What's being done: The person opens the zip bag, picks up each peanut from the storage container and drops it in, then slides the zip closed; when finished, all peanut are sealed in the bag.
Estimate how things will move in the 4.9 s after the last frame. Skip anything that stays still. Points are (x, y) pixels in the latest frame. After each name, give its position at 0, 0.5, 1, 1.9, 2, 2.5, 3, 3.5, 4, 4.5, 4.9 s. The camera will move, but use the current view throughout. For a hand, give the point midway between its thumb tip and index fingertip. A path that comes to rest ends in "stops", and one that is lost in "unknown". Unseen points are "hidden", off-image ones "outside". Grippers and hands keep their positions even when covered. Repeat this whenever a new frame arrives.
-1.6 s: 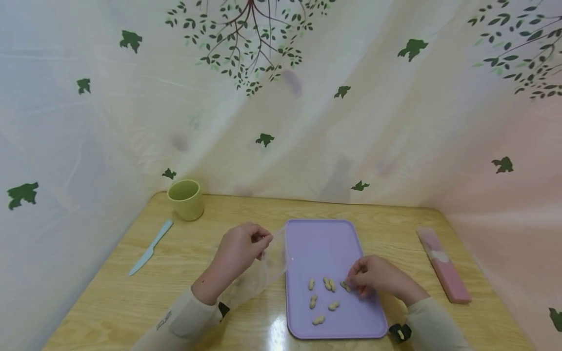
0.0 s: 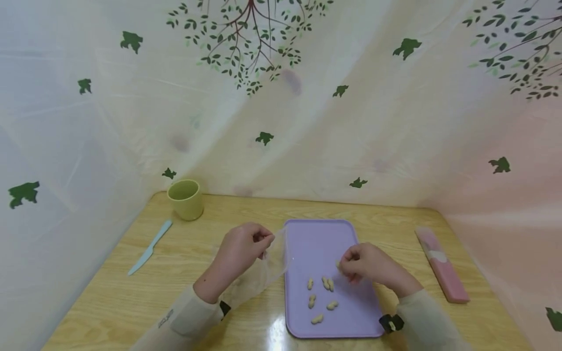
peanut in shell: (340, 265) (295, 253) hidden hidden hidden hidden hidden hidden hidden hidden hidden
peanut in shell: (331, 285) (331, 285) (331, 285) (331, 285) (331, 285) (331, 285) (331, 284) (331, 285) (332, 282) (316, 250) (291, 249)
right hand: (340, 270) (297, 256) (294, 252) (329, 259) (332, 263) (334, 281) (333, 284) (331, 286) (335, 278) (317, 247) (293, 247)

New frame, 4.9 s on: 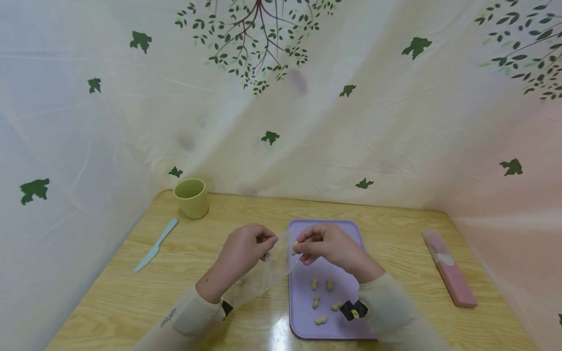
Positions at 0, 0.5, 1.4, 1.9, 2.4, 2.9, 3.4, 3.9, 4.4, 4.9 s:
peanut in shell: (330, 285) (330, 285) (330, 285) (328, 284) (327, 287) (325, 280) (302, 255) hidden hidden hidden
right hand: (298, 247) (311, 247) (331, 273) (331, 281) (328, 285) (327, 276) (304, 250) (298, 250) (304, 253) (314, 262)

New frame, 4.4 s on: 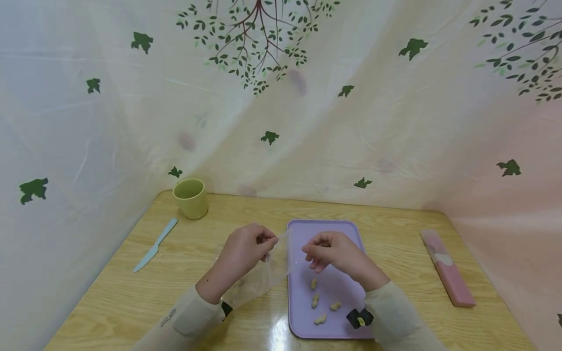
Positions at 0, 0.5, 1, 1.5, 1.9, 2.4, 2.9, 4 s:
peanut in shell: (313, 284) (313, 284) (313, 284) (311, 283) (311, 282) (306, 247) hidden hidden
right hand: (305, 251) (314, 260) (316, 276) (312, 281) (311, 279) (306, 243) (294, 247) (314, 275)

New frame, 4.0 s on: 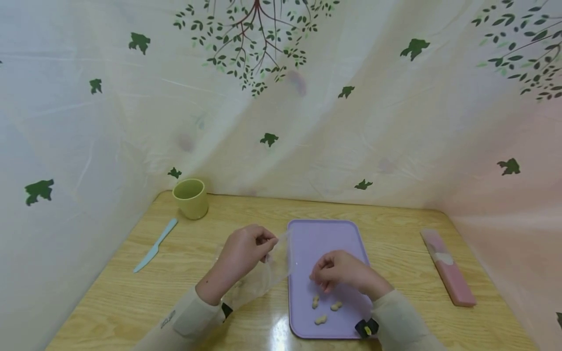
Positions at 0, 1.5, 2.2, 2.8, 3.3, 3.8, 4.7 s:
peanut in shell: (315, 302) (315, 302) (312, 258) hidden hidden hidden hidden
right hand: (315, 277) (316, 298) (311, 255) (297, 249) (317, 259) (338, 300) (341, 308)

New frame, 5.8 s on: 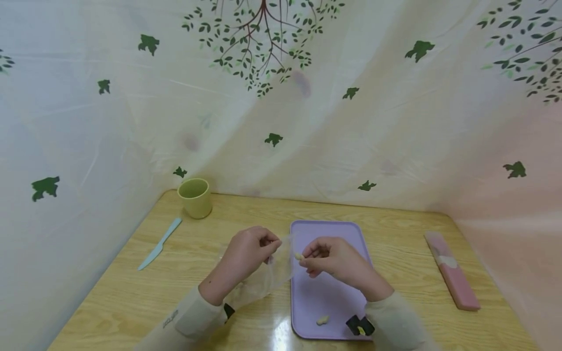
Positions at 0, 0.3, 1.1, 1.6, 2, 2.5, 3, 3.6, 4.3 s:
peanut in shell: (322, 320) (322, 320) (322, 320) (322, 320) (322, 320) (320, 322) (317, 290) (296, 252) hidden
right hand: (302, 261) (299, 264) (316, 282) (323, 303) (326, 317) (326, 322) (321, 290) (300, 255) (306, 250)

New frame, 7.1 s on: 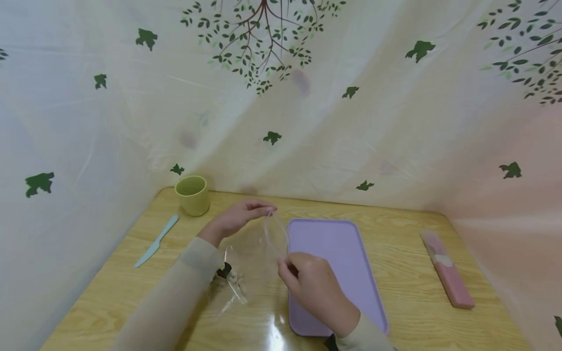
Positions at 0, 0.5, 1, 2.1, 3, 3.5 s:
clear plastic zip bag: (252, 259) (258, 264) (264, 264) (266, 273) stops
left hand: (275, 209) (254, 206) (244, 214) (273, 240) (276, 245) (271, 241)
right hand: (286, 271) (306, 249) (315, 247) (287, 248) (281, 249) (281, 250)

